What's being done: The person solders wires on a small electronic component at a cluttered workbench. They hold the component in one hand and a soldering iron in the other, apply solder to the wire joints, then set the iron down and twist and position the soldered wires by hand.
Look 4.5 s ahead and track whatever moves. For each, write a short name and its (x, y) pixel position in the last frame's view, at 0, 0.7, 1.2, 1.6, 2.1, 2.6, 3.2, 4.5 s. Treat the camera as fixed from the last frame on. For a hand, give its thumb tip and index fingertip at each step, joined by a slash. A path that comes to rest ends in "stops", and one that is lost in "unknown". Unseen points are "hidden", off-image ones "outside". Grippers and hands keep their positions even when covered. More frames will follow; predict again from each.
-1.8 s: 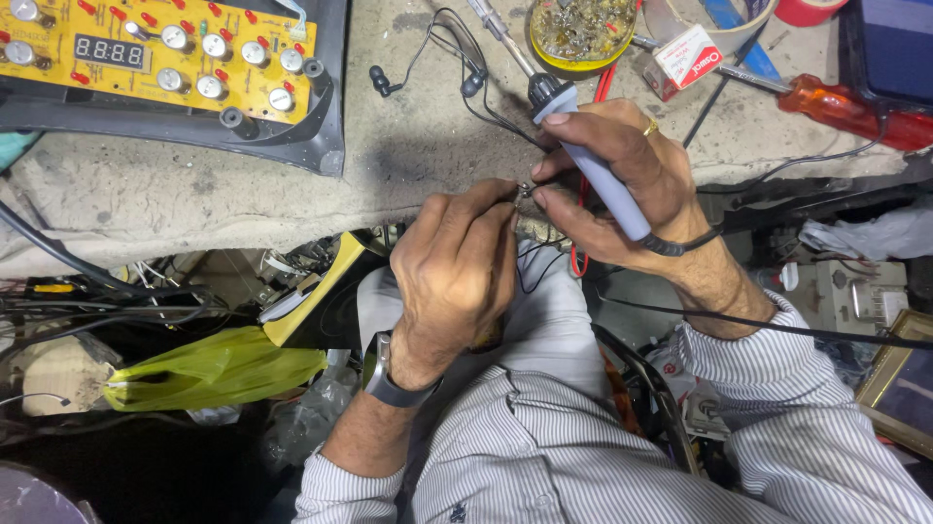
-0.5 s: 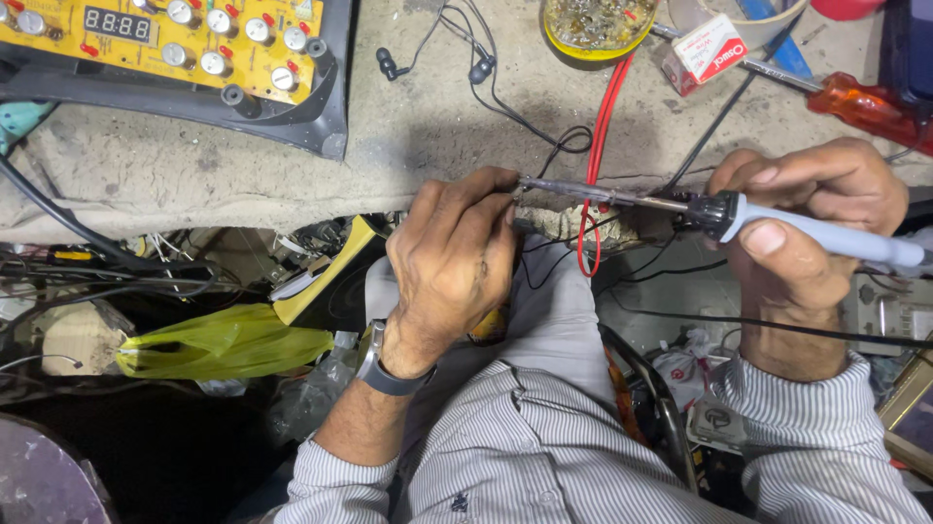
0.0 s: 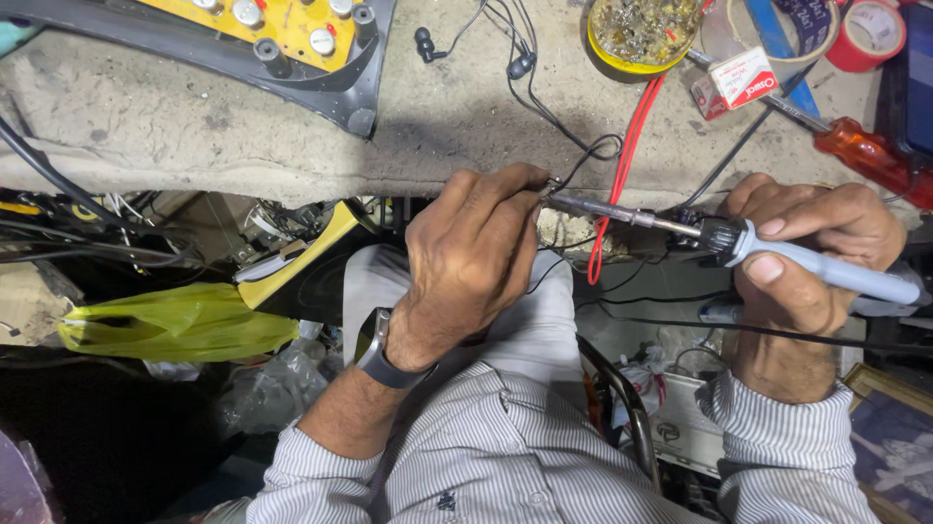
soldering iron with pale blue handle: (744, 243) (736, 245) (766, 238) (787, 219) (617, 145) (641, 136) (643, 128) (623, 123)
small circuit component on black earphone cable: (553, 183) (550, 186) (553, 185) (552, 185) (572, 188) (593, 194) (597, 193) (552, 191)
left hand: (527, 211)/(534, 192) (527, 212)/(530, 192) (529, 210)/(532, 194) (529, 211)/(535, 198) (544, 212)/(548, 202) (563, 212)/(576, 202) (563, 221)/(573, 211) (539, 230)/(519, 209)
right hand: (763, 255)/(785, 231) (750, 257)/(772, 240) (785, 252)/(804, 221) (815, 231)/(834, 190) (586, 201)/(613, 154) (600, 194)/(643, 139) (608, 193)/(644, 132) (577, 191)/(617, 116)

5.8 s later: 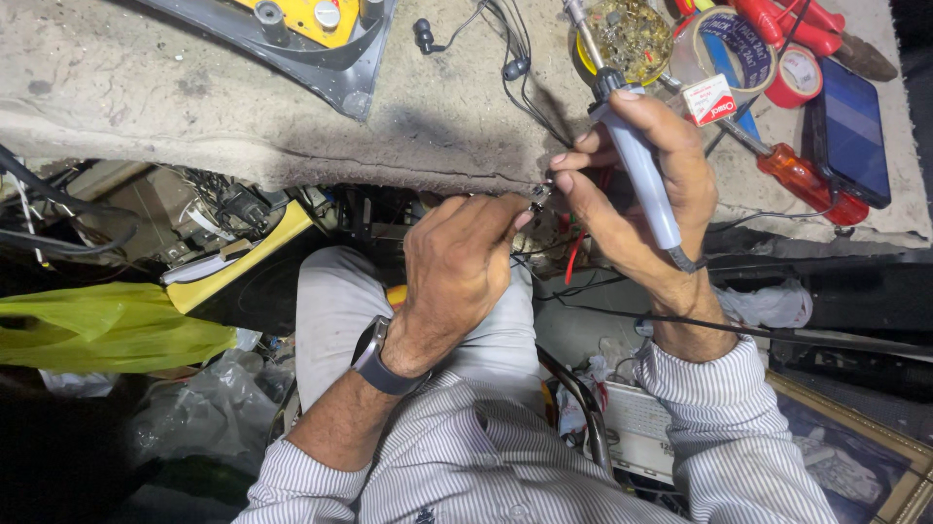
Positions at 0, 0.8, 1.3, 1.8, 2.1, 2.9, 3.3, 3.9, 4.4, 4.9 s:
soldering iron with pale blue handle: (620, 116) (607, 122) (615, 107) (629, 101) (613, 123) (616, 122) (618, 120) (595, 96) (603, 109) (605, 114)
small circuit component on black earphone cable: (541, 194) (542, 196) (543, 185) (548, 177) (539, 179) (542, 183) (540, 184) (523, 182) stops
left hand: (522, 221)/(521, 208) (520, 218)/(520, 206) (526, 219)/(523, 205) (527, 216)/(520, 202) (520, 211)/(514, 198) (522, 198)/(526, 170) (516, 200)/(520, 168) (513, 210)/(502, 184) (518, 218)/(505, 196) (517, 208)/(511, 184)
right hand: (566, 180)/(621, 110) (564, 192)/(608, 118) (562, 178)/(618, 100) (568, 168)/(636, 90) (567, 188)/(615, 121) (564, 188)/(617, 114) (560, 192)/(618, 118) (546, 175)/(600, 86) (548, 181)/(608, 111) (552, 184)/(606, 118)

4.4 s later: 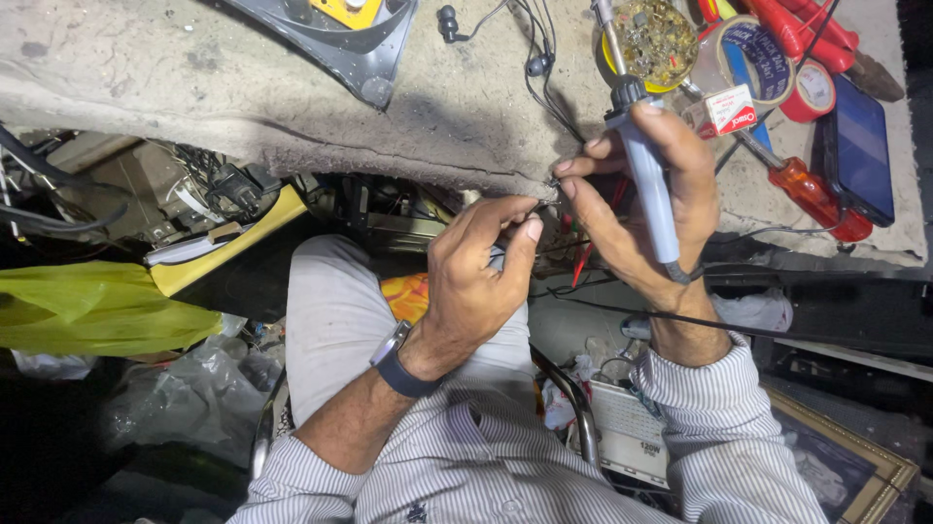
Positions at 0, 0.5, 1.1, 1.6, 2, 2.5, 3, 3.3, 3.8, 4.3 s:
soldering iron with pale blue handle: (634, 119) (635, 125) (635, 122) (638, 167) (638, 172) (628, 155) (621, 142) (633, 115) (609, 95) (608, 71)
small circuit component on black earphone cable: (553, 185) (554, 190) (553, 188) (569, 187) (566, 190) (566, 186) (564, 174) (555, 148) (542, 142) (543, 146)
left hand: (537, 224)/(525, 201) (540, 215)/(536, 190) (536, 203)/(529, 195) (539, 199)/(531, 192) (542, 206)/(537, 189) (536, 207)/(546, 167) (547, 182)/(548, 162) (537, 149)/(536, 128) (525, 140)/(522, 120) (530, 126)/(522, 112)
right hand: (569, 187)/(642, 123) (572, 190)/(639, 130) (572, 190)/(641, 125) (587, 194)/(643, 177) (571, 204)/(638, 181) (567, 196)/(630, 155) (581, 182)/(630, 144) (583, 180)/(647, 104) (555, 161)/(614, 85) (560, 164)/(615, 61)

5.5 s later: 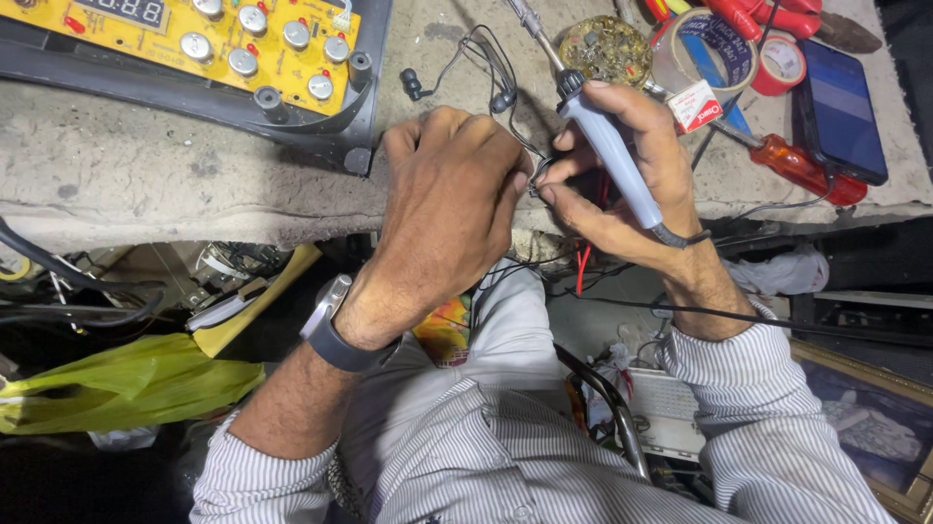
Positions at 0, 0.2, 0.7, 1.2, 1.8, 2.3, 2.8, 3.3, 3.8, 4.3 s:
soldering iron with pale blue handle: (585, 111) (584, 111) (586, 113) (585, 115) (582, 108) (631, 136) (591, 139) (598, 151) stops
small circuit component on black earphone cable: (534, 189) (539, 182) (538, 188) (537, 188) (531, 185) (519, 182) stops
left hand: (520, 179)/(520, 167) (529, 179)/(523, 166) (523, 232)/(507, 185) (521, 187)/(519, 172) (514, 170)/(503, 159) (501, 172)/(491, 160) (494, 178)/(488, 161) (501, 182)/(492, 167) (501, 180)/(490, 165) (494, 183)/(498, 168)
right hand: (549, 189)/(599, 96) (549, 192)/(599, 99) (550, 190)/(599, 102) (555, 194)/(600, 107) (549, 191)/(600, 99) (561, 194)/(623, 143) (531, 193)/(584, 144) (533, 197)/(591, 150) stops

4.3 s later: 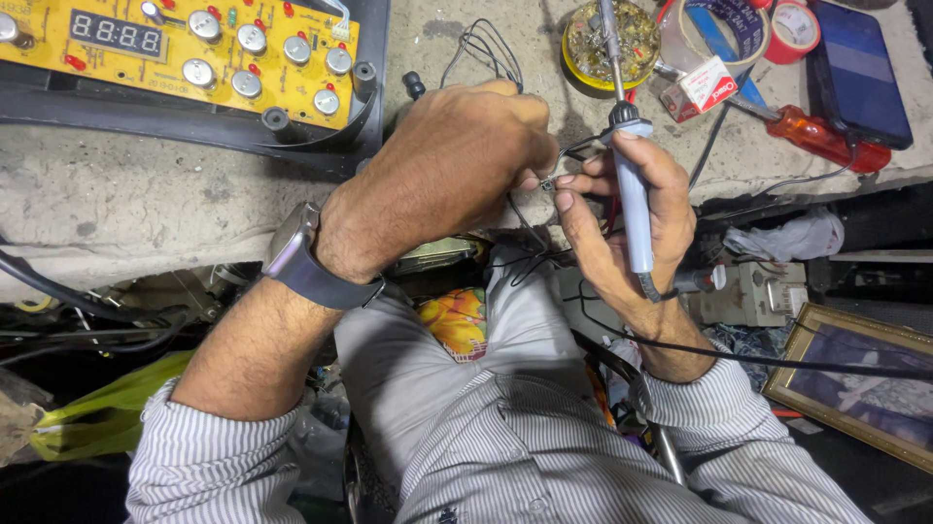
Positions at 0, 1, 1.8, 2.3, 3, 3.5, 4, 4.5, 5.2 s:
soldering iron with pale blue handle: (627, 140) (608, 111) (622, 112) (633, 108) (748, 244) (702, 277) (689, 257) (671, 252) (842, 273)
small circuit component on black earphone cable: (547, 185) (530, 169) (545, 175) (541, 176) (531, 177) (525, 177) hidden hidden hidden
left hand: (524, 182)/(528, 168) (503, 171)/(512, 152) (516, 181)/(524, 165) (503, 178)/(518, 176) (494, 166)/(505, 160) (505, 161)/(509, 159) (498, 161)/(510, 158) (500, 155)/(513, 150) (493, 156)/(511, 146)
right hand: (564, 193)/(625, 147) (541, 183)/(609, 117) (553, 190)/(629, 123) (552, 189)/(642, 121) (759, 278)/(794, 241) (727, 302)/(730, 264) (716, 274)/(716, 244) (693, 264)/(700, 243) (869, 322)/(853, 306)

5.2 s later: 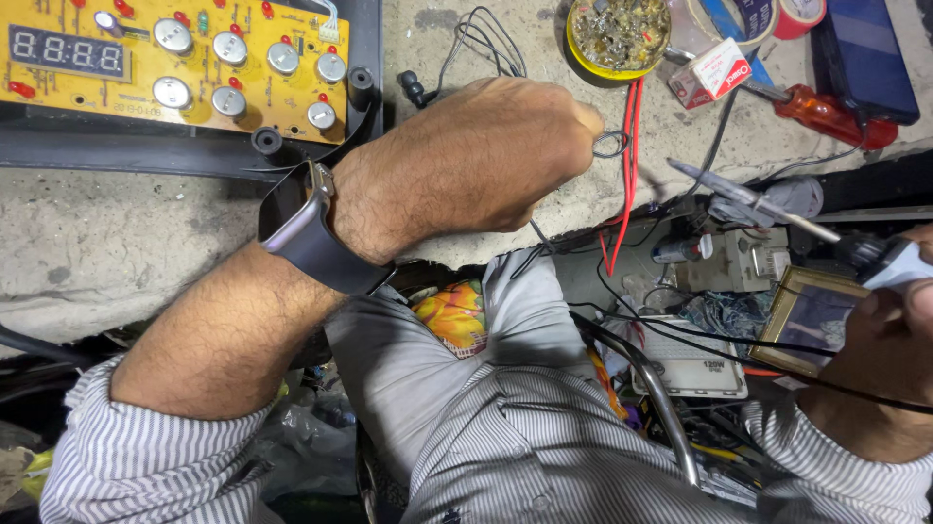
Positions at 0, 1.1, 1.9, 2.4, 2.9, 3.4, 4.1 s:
soldering iron with pale blue handle: (882, 262) (896, 243) (850, 217) stops
small circuit component on black earphone cable: hidden hidden hidden (618, 172) (617, 182) (610, 187) (610, 195)
left hand: (528, 164)/(549, 154) (548, 203)/(580, 180) (577, 188)/(609, 169) (599, 185)/(604, 165) (593, 190)/(589, 154) (587, 221)/(578, 202) (601, 219)/(600, 208)
right hand: (906, 308)/(886, 291) (925, 247)/(908, 249) (801, 226)/(775, 234) (913, 287)/(865, 294) (687, 260)/(716, 249) (622, 200)/(645, 185) (604, 201)/(660, 155)

